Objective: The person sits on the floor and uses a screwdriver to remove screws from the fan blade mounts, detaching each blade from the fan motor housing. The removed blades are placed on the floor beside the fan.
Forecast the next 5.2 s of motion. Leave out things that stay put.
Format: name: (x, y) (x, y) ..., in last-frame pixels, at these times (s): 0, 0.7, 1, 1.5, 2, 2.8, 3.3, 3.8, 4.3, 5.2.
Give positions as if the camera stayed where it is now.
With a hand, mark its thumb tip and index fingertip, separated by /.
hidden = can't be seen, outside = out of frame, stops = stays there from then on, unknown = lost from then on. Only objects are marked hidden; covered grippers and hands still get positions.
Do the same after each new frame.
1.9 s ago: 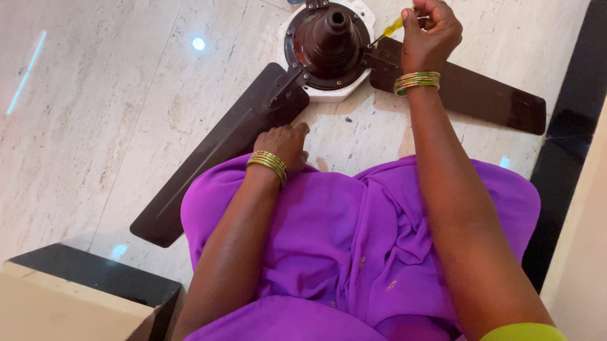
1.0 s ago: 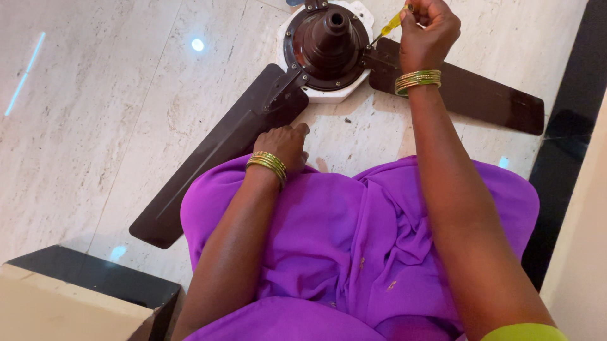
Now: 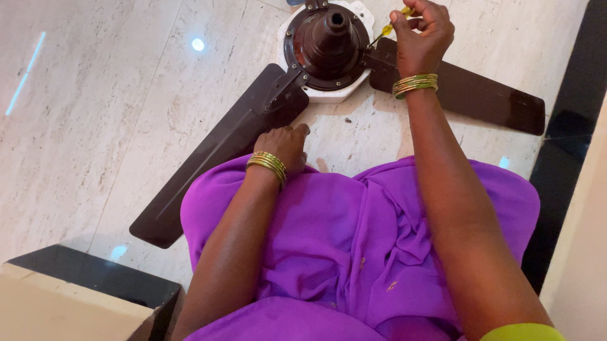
yellow-handled screwdriver: (390, 27) (392, 29) (391, 30) (391, 32) (402, 134) hidden hidden hidden (381, 123) hidden
brown fan blade: (460, 91) (460, 91) (460, 91) (460, 91) (460, 91) (460, 91) (460, 91) (460, 91) (470, 81) (505, 31)
small metal screw: (368, 46) (368, 48) (368, 48) (368, 51) (367, 47) (367, 47) (364, 80) (362, 112) stops
right hand: (395, 13)/(404, 5) (406, 14)/(409, 3) (401, 15)/(416, 2) (404, 18)/(406, 8) (408, 82)/(410, 86) (368, 45)/(373, 50) (373, 84)/(369, 84) (360, 109)/(364, 106) (402, 66)/(396, 83) (493, 67)/(500, 75)

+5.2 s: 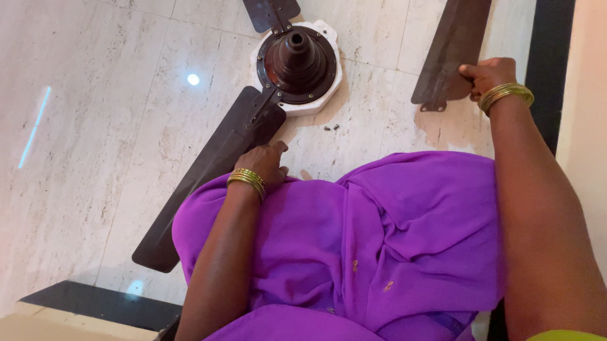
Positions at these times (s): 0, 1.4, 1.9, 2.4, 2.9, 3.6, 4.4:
brown fan blade: (458, 33) (476, 53) stops
right hand: (460, 66)/(468, 73) (494, 102)/(505, 107) (340, 120)/(350, 119) (328, 125)/(334, 121) (373, 110)/(380, 109) (326, 27)/(332, 9) (312, 28)/(312, 19)

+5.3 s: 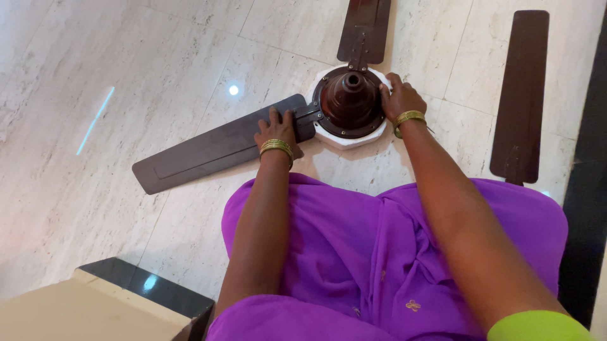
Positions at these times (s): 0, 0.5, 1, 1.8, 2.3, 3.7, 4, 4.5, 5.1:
yellow-handled screwdriver: hidden hidden hidden hidden (430, 153) (373, 148) (369, 144) (363, 136) (335, 105)
brown ceiling fan motor with blades: (350, 101) (354, 107) (356, 111) (359, 118) (358, 111) stops
white foam base: (351, 107) (354, 112) (357, 116) (362, 122) (361, 115) stops
left hand: (300, 158)/(288, 110) (300, 155)/(291, 90) (300, 156)/(295, 98) (301, 151)/(296, 97) (310, 153)/(307, 112) (372, 153)/(373, 145) (363, 152)/(364, 142) (340, 134)/(344, 135) (316, 151)/(306, 124)
right hand: (382, 85)/(389, 77) (386, 93)/(394, 84) (390, 99)/(399, 89) (395, 117)/(409, 105) (397, 139)/(394, 120) (368, 149)/(378, 128) (365, 149)/(376, 127) (379, 135)/(381, 131) (341, 106)/(345, 95)

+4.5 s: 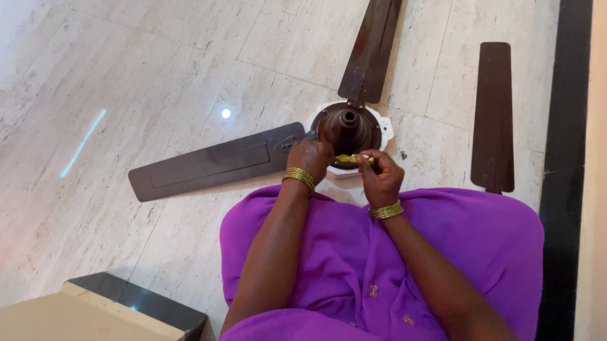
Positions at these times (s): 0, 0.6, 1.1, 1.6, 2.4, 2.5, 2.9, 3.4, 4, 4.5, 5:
yellow-handled screwdriver: (345, 158) (318, 131) (308, 120) (316, 119) stops
left hand: (324, 158)/(327, 159) (302, 174)/(292, 149) stops
right hand: (359, 157)/(361, 153) (324, 131)/(327, 122) (307, 113)/(310, 107) (319, 110)/(321, 105) (320, 109)/(318, 99) (320, 108)/(318, 100) (319, 109)/(319, 101) (319, 110)/(318, 102) (319, 112)/(318, 104) stops

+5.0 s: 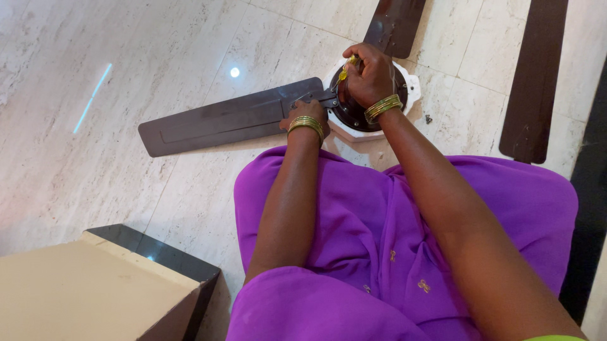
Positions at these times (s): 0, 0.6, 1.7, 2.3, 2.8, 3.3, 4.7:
yellow-handled screwdriver: (343, 74) (342, 74) (332, 73) (331, 68) (331, 77) (338, 75) (334, 80)
right hand: (348, 66)/(348, 56) (344, 68)/(344, 53) (329, 69)/(328, 57) (321, 67)/(322, 52) (324, 63)/(326, 55) (334, 58)/(339, 56) (329, 64)/(334, 55)

